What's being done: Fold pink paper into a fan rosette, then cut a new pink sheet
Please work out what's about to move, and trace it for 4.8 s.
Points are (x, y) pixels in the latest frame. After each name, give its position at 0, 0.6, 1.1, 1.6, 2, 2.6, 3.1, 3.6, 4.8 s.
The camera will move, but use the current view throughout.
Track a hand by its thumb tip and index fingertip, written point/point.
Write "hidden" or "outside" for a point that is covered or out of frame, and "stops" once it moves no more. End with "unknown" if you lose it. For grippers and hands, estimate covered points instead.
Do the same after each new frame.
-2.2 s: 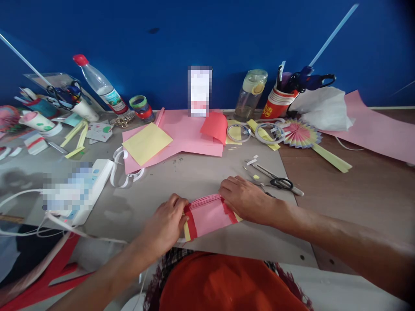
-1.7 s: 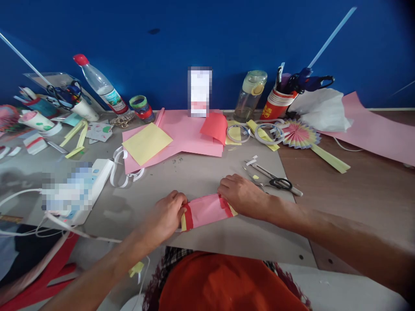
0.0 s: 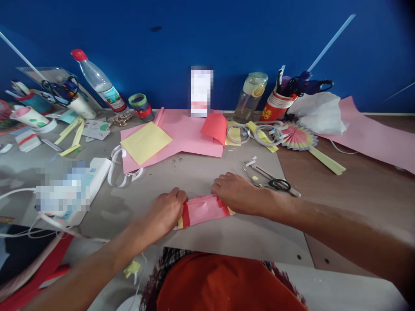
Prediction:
right hand: (222, 195)/(219, 195) (202, 202)/(203, 198) (204, 198)/(202, 198) (206, 197)/(203, 199) (212, 195)/(213, 194) (220, 189)/(218, 190) (224, 188)/(221, 189) (226, 198)/(225, 201) (230, 196)/(226, 199)

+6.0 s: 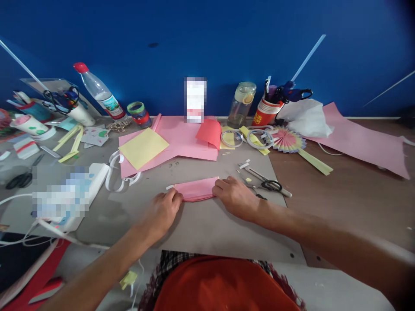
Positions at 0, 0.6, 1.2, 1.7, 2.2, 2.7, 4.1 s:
pink pleated paper with red and yellow edges: (196, 189) (198, 195) (196, 192) (194, 190) (196, 193) (200, 217) (204, 215)
left hand: (175, 202)/(179, 202) (179, 204)/(177, 209) (166, 206)/(175, 203) (174, 206)/(177, 207) (175, 203)/(175, 205) (176, 217)/(172, 221) (172, 225)/(182, 223)
right hand: (223, 194)/(219, 198) (220, 198)/(218, 199) (215, 195)/(215, 191) (218, 190)/(217, 193) (215, 192)/(216, 192) (226, 207)/(225, 209) (239, 219)/(228, 215)

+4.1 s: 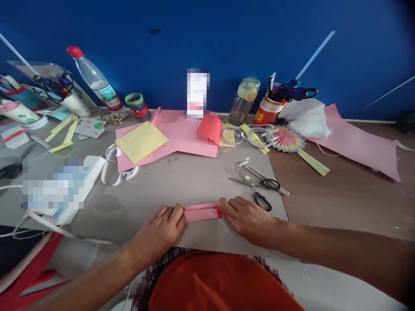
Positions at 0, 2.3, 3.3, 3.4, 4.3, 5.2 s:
pink pleated paper with red and yellow edges: (202, 212) (194, 193) (193, 196) (193, 196) stops
left hand: (169, 221)/(180, 218) (174, 201)/(177, 203) (177, 207)/(177, 206) (175, 203)/(176, 205) (162, 207)/(173, 206) (172, 200)/(172, 203)
right hand: (236, 216)/(225, 212) (216, 192)/(213, 194) (216, 193)/(213, 196) (216, 193)/(213, 196) (215, 191)/(216, 191) (213, 190)/(213, 189)

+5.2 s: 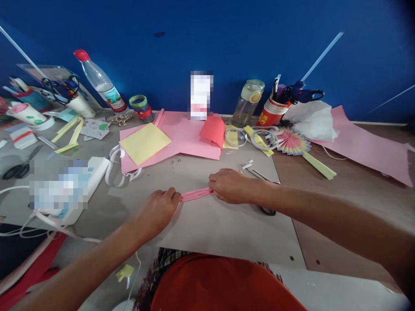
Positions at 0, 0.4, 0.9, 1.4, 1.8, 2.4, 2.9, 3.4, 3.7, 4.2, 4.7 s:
pink pleated paper with red and yellow edges: (196, 194) (200, 212) (200, 207) (200, 208) (200, 209) (198, 206) (199, 194) (198, 193) (199, 195) stops
left hand: (175, 201)/(175, 204) (178, 210)/(175, 217) (174, 215)/(180, 219) (174, 211)/(179, 217) (174, 212)/(178, 212) (174, 209)/(177, 211) (171, 205)/(178, 203) (177, 198)/(178, 203) (172, 207)/(177, 206) (174, 203)/(176, 205) (176, 202)/(177, 205)
right hand: (216, 192)/(216, 192) (227, 201)/(230, 205) (224, 205)/(223, 208) (228, 203)/(223, 208) (224, 205)/(221, 205) (228, 201)/(222, 204) (224, 194)/(220, 199) (219, 192)/(214, 192) (219, 193)/(217, 193) (224, 190)/(220, 194) (222, 194)/(218, 196)

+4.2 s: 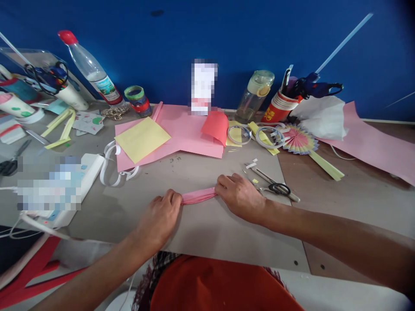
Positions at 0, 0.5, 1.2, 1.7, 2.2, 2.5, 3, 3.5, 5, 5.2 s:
pink pleated paper with red and yellow edges: (198, 196) (199, 198) (197, 195) (196, 194) (202, 194) (217, 165) (208, 138) (206, 147) (231, 173) (229, 172)
left hand: (173, 205)/(176, 206) (175, 203)/(177, 206) (174, 199)/(172, 202) (175, 199)/(173, 201) (185, 208)/(191, 200) (176, 166)/(177, 154) (220, 147)/(221, 133) (208, 147)/(208, 142) (236, 168)/(236, 173) (232, 167)/(232, 169)

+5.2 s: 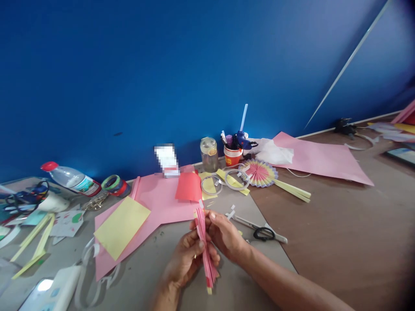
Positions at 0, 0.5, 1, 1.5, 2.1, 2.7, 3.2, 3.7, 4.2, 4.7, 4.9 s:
pink pleated paper with red and yellow edges: (206, 249) (209, 255) (208, 250) (202, 243) (203, 249) (201, 255) (201, 256) (201, 257) (202, 257) (204, 261) (204, 261)
left hand: (206, 242)/(210, 240) (206, 248)/(217, 246) (205, 246)/(217, 240) (203, 239)/(211, 229) (203, 233)/(204, 223) (201, 232)/(202, 231) (202, 232)/(202, 232) (202, 233)/(203, 235) (202, 233)/(202, 234) (206, 232)/(205, 232) (206, 231)/(205, 233)
right hand: (208, 214)/(195, 220) (206, 216)/(195, 218) (207, 217)/(194, 226) (203, 217)/(204, 227) (205, 218)/(204, 232) (204, 224)/(206, 229) (202, 226)/(200, 233) (200, 221)/(202, 230) (198, 222)/(201, 226) (196, 224)/(200, 227) (196, 223)/(200, 221)

